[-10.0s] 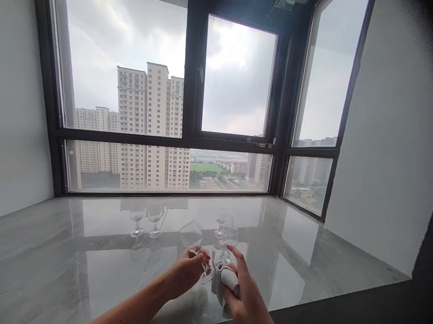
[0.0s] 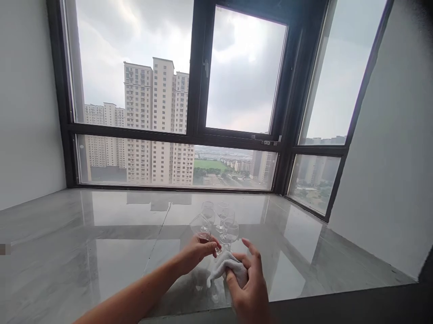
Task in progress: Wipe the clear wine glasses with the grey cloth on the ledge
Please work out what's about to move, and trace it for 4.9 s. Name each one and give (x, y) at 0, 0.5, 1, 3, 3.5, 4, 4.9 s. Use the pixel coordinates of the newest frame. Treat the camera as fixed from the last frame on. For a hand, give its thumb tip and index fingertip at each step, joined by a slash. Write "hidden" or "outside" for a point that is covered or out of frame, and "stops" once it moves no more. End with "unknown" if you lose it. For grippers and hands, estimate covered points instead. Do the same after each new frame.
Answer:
grey cloth: (227, 269) (214, 299) (247, 264) (263, 256) (263, 255) (262, 254) (264, 258)
clear wine glass: (208, 221) (208, 221) (208, 221) hidden (117, 230) stops
clear wine glass: (204, 234) (209, 234) (187, 238) (129, 217) stops
clear wine glass: (229, 237) (229, 237) (229, 237) (229, 237) (229, 237) (218, 250) (100, 246)
left hand: (219, 246)/(219, 250) (213, 249)/(209, 250) (179, 249)/(179, 249) unknown
right hand: (233, 264)/(242, 241) (221, 297)/(213, 265) (248, 259)/(251, 233) (268, 255)/(268, 244) (270, 256)/(268, 242) (270, 255)/(267, 240) unknown

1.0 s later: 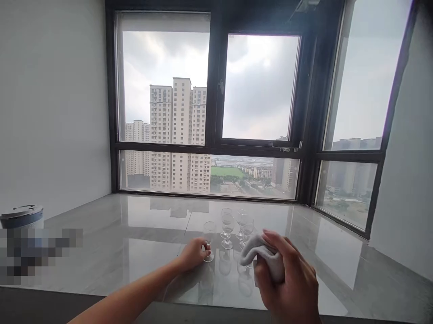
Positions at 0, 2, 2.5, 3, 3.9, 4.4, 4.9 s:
grey cloth: (262, 257) (285, 265) (284, 264) (284, 263) (285, 267) stops
clear wine glass: (227, 230) hidden (154, 227) stops
clear wine glass: (209, 239) (162, 218) stops
clear wine glass: (248, 248) (248, 248) (248, 248) (238, 254) (141, 239) stops
right hand: (264, 254)/(266, 233) (291, 265)/(290, 254) (292, 266)/(290, 251) (292, 264)/(289, 250) unknown

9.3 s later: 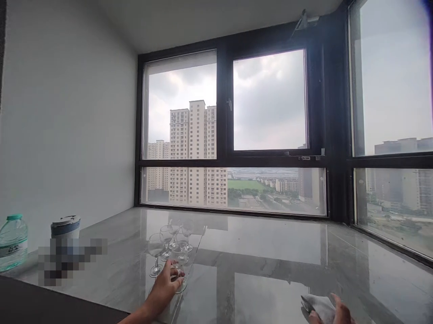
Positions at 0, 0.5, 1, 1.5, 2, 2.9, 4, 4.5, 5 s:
grey cloth: (324, 307) (327, 307) (311, 293) (329, 301) (317, 296) (306, 301) (300, 300) (290, 290) (310, 295)
clear wine glass: (178, 268) (278, 277) (274, 278) (275, 280) (275, 279) (278, 287) (276, 291) (258, 262) hidden
left hand: (184, 277)/(181, 269) (260, 280)/(267, 275) (259, 280)/(265, 278) (261, 282)/(266, 282) (262, 281)/(267, 282) (265, 286)/(268, 291) (264, 296)/(268, 296) (261, 274)/(256, 276) unknown

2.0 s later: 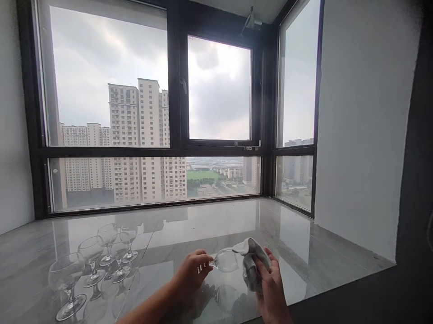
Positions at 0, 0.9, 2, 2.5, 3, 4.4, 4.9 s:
grey cloth: (253, 262) (246, 271) (242, 271) (234, 264) (249, 263) (252, 266) (252, 269)
clear wine glass: (223, 261) (225, 267) (223, 271) (208, 250) hidden (220, 231) (220, 231)
left hand: (212, 266)/(216, 265) (215, 270)/(217, 273) (213, 279)/(217, 278) (211, 261)/(207, 263) unknown
right hand: (257, 250)/(264, 247) (246, 260)/(254, 244) (244, 270)/(248, 247) (242, 271)/(249, 249) (253, 272)/(253, 245) (257, 271)/(256, 249) (257, 274)/(256, 251)

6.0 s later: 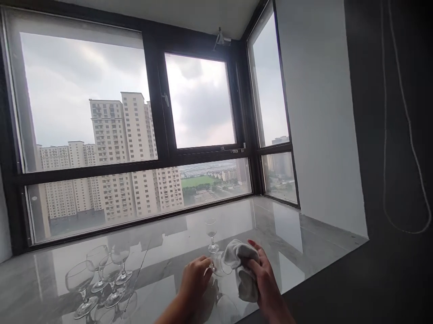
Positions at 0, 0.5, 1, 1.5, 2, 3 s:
grey cloth: (241, 266) (224, 268) (233, 267) (231, 264) (226, 275) (247, 261)
clear wine glass: (221, 265) (218, 265) (224, 267) (214, 260) (199, 252) (215, 245)
left hand: (207, 266)/(211, 272) (205, 266)/(212, 267) (210, 270)/(215, 273) (217, 265)/(216, 274) (212, 257)/(213, 261) (219, 258)/(217, 254)
right hand: (245, 251)/(246, 240) (233, 284)/(225, 247) (236, 260)/(250, 243) (238, 255)/(247, 240) (232, 262)/(240, 247) (255, 250)/(264, 239)

